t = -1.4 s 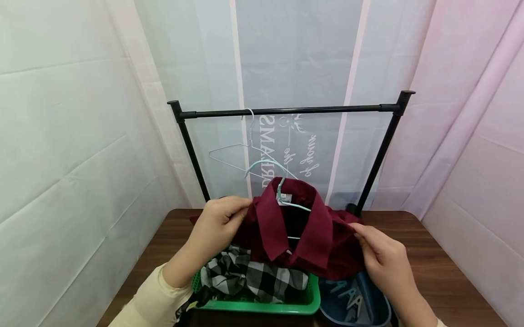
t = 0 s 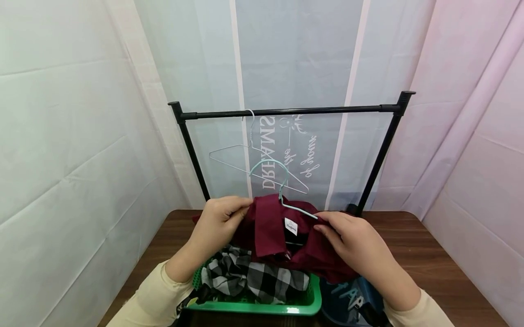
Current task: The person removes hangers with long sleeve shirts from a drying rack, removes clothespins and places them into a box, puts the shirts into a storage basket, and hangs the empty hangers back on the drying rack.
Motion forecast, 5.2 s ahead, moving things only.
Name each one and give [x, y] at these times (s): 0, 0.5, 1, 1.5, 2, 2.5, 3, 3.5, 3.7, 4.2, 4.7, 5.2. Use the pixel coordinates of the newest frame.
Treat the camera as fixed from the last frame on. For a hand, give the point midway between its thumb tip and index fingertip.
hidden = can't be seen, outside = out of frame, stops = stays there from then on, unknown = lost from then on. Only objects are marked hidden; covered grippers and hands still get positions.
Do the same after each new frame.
light blue wire hanger: [286, 211] [279, 212] [274, 209] [270, 206] [265, 203] [261, 202] [260, 201] [259, 198] [258, 197] [257, 193] [267, 201] [270, 208]
left hand: [256, 208] [251, 212] [245, 209] [241, 207] [237, 204] [236, 204] [235, 204] [236, 203] [237, 204] [238, 203] [245, 207] [248, 211]
right hand: [321, 227] [326, 233] [335, 238] [343, 244] [356, 246] [361, 245] [359, 243] [362, 244] [360, 240] [350, 241] [325, 267] [335, 264]

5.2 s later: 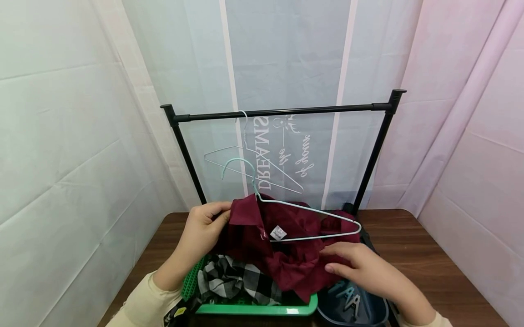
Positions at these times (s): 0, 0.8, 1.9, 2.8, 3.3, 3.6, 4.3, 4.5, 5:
maroon long-sleeve shirt: [285, 247] [286, 252] [285, 254] [282, 254] [281, 257] [280, 256] [276, 256] stops
light blue wire hanger: [262, 209] [270, 222] [274, 220] [290, 216] [294, 216] [297, 215] [306, 211] [309, 209] [314, 206]
left hand: [240, 212] [245, 221] [242, 226] [226, 233] [222, 239] [220, 241] [205, 235] [202, 237] [202, 246]
right hand: [327, 263] [341, 246] [356, 233] [375, 228] [382, 227] [386, 227] [395, 225] [398, 224] [403, 223]

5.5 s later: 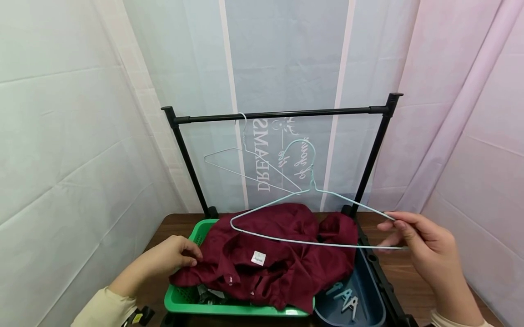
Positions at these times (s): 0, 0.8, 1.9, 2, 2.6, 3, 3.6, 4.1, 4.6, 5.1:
light blue wire hanger: [313, 205] [311, 206] [310, 206] [310, 206] [312, 205] [312, 203] [343, 161] [343, 139] [328, 143] [323, 154]
left hand: [201, 267] [208, 242] [181, 153] [181, 149] [187, 149] [188, 151] [189, 155] [190, 157] stops
right hand: [399, 223] [396, 222] [395, 223] [395, 223] [400, 222] [399, 221] [434, 188] [421, 154] [390, 152] [381, 166]

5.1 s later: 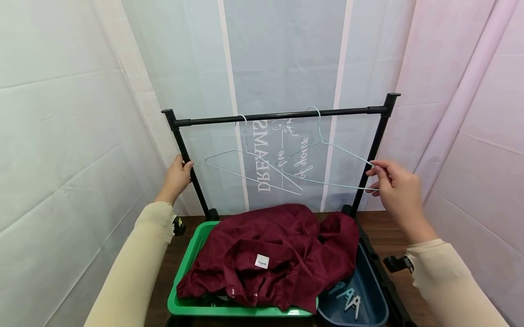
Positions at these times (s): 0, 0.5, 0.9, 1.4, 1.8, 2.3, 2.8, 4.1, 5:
left hand: [192, 162] [192, 163] [193, 164] [193, 165] [194, 166] [193, 167] [191, 174] [222, 260] [229, 277]
right hand: [379, 165] [378, 170] [375, 174] [377, 175] [379, 177] [381, 187] [380, 198] [338, 247] [324, 256]

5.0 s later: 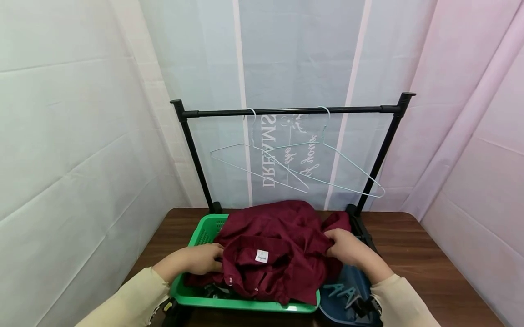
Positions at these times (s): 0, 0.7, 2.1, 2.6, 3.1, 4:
maroon long-sleeve shirt: [274, 253] [261, 249] [260, 239] [260, 241] [258, 241] [250, 249]
left hand: [232, 272] [230, 257] [244, 275] [244, 269] unknown
right hand: [329, 256] [284, 213] [252, 282] [260, 291] [262, 273] [287, 217]

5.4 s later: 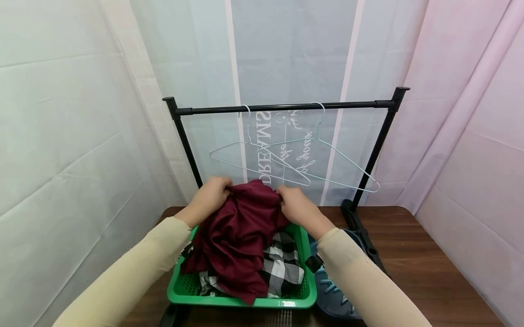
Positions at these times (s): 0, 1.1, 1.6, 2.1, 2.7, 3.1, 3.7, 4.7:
maroon long-sleeve shirt: [241, 236] [247, 249] [247, 247] [246, 251] [248, 252] [249, 252] [247, 252] [244, 262]
left hand: [233, 194] [216, 271] [224, 278] [236, 223] [251, 217] [249, 215] [234, 217] [234, 269]
right hand: [284, 201] [272, 278] [268, 285] [272, 244] [276, 214] [283, 213] [273, 216] [261, 275]

